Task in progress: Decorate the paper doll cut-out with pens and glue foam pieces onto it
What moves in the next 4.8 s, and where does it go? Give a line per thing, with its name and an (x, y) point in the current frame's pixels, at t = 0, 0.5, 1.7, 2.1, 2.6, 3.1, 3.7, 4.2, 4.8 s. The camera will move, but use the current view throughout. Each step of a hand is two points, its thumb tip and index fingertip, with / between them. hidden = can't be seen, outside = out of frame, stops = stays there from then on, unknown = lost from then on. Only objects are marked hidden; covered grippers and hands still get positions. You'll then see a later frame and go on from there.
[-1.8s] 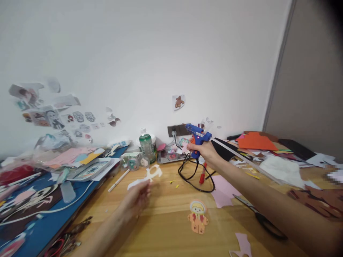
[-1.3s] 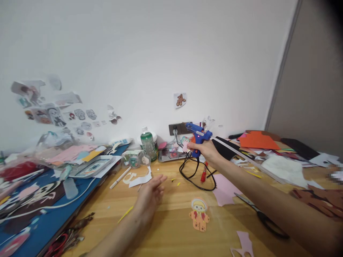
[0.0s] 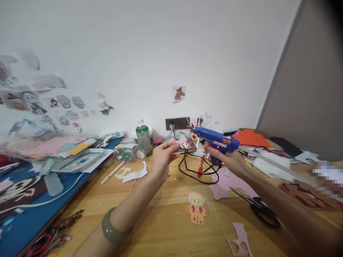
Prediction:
blue hot glue gun: (218, 140) (216, 145) (212, 143) (211, 147) (205, 156) (197, 173) (186, 184) (184, 194) (184, 194)
orange paper doll cut-out: (197, 208) (197, 208) (197, 208) (197, 208) (197, 217) (184, 223) (177, 174) (180, 163) (195, 165)
small pink foam bow: (182, 142) (179, 139) (199, 193) (201, 196) (200, 199) (187, 205) (175, 161) (183, 153) (205, 143)
left hand: (181, 144)/(178, 144) (177, 142)/(175, 142) (199, 204)/(198, 191) (200, 203)/(197, 190) (198, 206)/(194, 196) (185, 212)/(180, 200) (176, 163)/(174, 162) (184, 154)/(182, 154) (200, 159)/(197, 153)
right hand: (207, 147)/(206, 146) (207, 151)/(206, 152) (204, 150)/(204, 151) (205, 153)/(206, 154) (201, 159)/(203, 157) (201, 172)/(198, 169) (190, 182)/(186, 171) (193, 163)/(191, 160) (207, 145)/(208, 144)

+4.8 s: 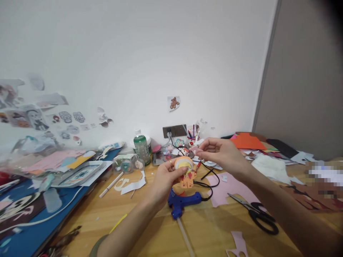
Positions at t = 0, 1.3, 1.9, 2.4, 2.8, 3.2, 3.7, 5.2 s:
orange paper doll cut-out: (185, 173) (194, 180) (189, 175) (191, 173) (184, 169) (189, 173) (192, 175) (188, 168)
small pink foam bow: (195, 151) (189, 160) (186, 158) (187, 156) (184, 156) (186, 160) (189, 161) (185, 155)
left hand: (191, 167)/(189, 161) (192, 166)/(190, 165) (187, 163)/(190, 160) (185, 162)/(184, 163) (179, 161)/(179, 161) (183, 165)/(183, 166) (187, 167)/(186, 167) (182, 163)/(180, 163)
right hand: (196, 153)/(198, 153) (196, 158)/(193, 155) (195, 158)/(195, 162) (194, 157)/(193, 161) (194, 157)/(192, 161) (193, 158)/(191, 160) (194, 158)/(193, 159) (192, 154)/(193, 156)

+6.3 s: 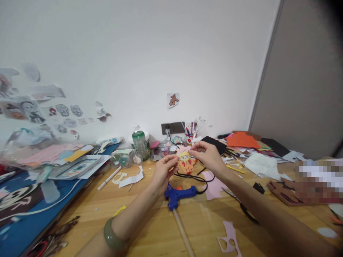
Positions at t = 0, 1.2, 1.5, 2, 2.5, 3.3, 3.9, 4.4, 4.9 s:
orange paper doll cut-out: (185, 163) (161, 149) (161, 149) (166, 149) (189, 157) (189, 153) (188, 145) (189, 147) (173, 166)
small pink foam bow: (183, 150) (158, 143) (159, 142) (164, 141) (188, 145) (189, 147) hidden hidden (170, 154)
left hand: (180, 159)/(177, 157) (157, 146)/(155, 146) (157, 146)/(155, 146) (161, 147)/(160, 146) (183, 152)/(181, 151) (186, 150)/(186, 150) (179, 156)/(186, 153) (182, 155)/(187, 151) (168, 157)/(166, 155)
right hand: (189, 151)/(191, 151) (195, 147)/(197, 146) (193, 150)/(194, 150) (190, 154)/(190, 155) (195, 145)/(193, 145) (196, 149)/(193, 149) (203, 154)/(197, 150) (206, 149)/(201, 147) (194, 200)/(184, 189)

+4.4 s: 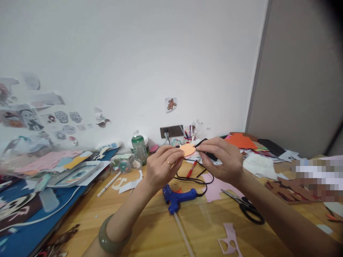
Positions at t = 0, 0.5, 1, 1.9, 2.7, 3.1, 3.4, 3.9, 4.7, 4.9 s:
blue hot glue gun: (174, 199) (174, 198) (173, 200) (212, 161) (212, 171) stops
orange paper doll cut-out: (187, 150) (173, 169) (157, 182) hidden hidden hidden hidden hidden hidden hidden
small pink foam bow: hidden (169, 157) (153, 172) (172, 168) stops
left hand: (181, 158)/(185, 154) (167, 160)/(165, 159) (152, 174)/(150, 174) (164, 176)/(168, 174) stops
right hand: (203, 152)/(198, 150) (194, 202)/(184, 192) (186, 201)/(178, 196) (211, 170)/(213, 179) (209, 182)/(210, 191) (209, 183)/(214, 191) (210, 183)/(221, 195) (212, 183)/(223, 194) (210, 183)/(221, 193) (210, 183)/(223, 196)

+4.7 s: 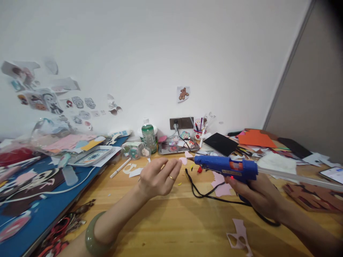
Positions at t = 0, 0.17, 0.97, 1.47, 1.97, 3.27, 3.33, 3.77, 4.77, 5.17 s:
blue hot glue gun: (229, 168) (229, 168) (233, 168) (232, 170) (236, 165) (232, 166) (232, 165) (230, 170) (225, 173) (229, 170)
right hand: (226, 178)/(237, 190) (225, 178)/(240, 193) (228, 179)/(240, 193) (229, 180)/(241, 194) (232, 177)/(238, 187) (230, 175)/(245, 192) (230, 175)/(246, 192) (227, 180)/(241, 195) (224, 181)/(228, 190) (226, 182)/(235, 194)

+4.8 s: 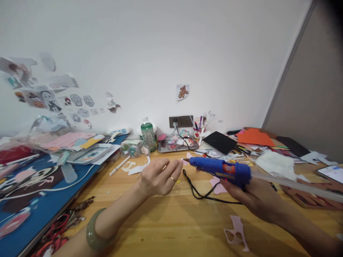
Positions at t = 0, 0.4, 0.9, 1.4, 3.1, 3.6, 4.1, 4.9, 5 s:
blue hot glue gun: (223, 171) (227, 167) (205, 164) (206, 177) stops
orange paper doll cut-out: hidden hidden (166, 174) (166, 174) (166, 165) (199, 162) (202, 166) stops
small pink foam bow: (186, 160) (184, 155) (179, 145) (185, 150) (201, 143) (203, 143) (202, 146) stops
curved white paper scrap: (136, 170) (136, 170) (136, 170) (136, 170) (136, 170) (153, 169) stops
left hand: (177, 169)/(183, 164) (175, 165)/(180, 162) (171, 150)/(172, 151) (182, 155)/(180, 157) (172, 164)/(167, 159) (202, 153)/(200, 151) (199, 154)/(201, 148) (197, 154)/(199, 148) (197, 154)/(198, 148)
right hand: (222, 178)/(226, 187) (224, 179)/(232, 191) (211, 167)/(212, 164) (205, 169)/(205, 165) (211, 140)/(209, 144) (214, 139)/(213, 144) (213, 142)/(212, 147) stops

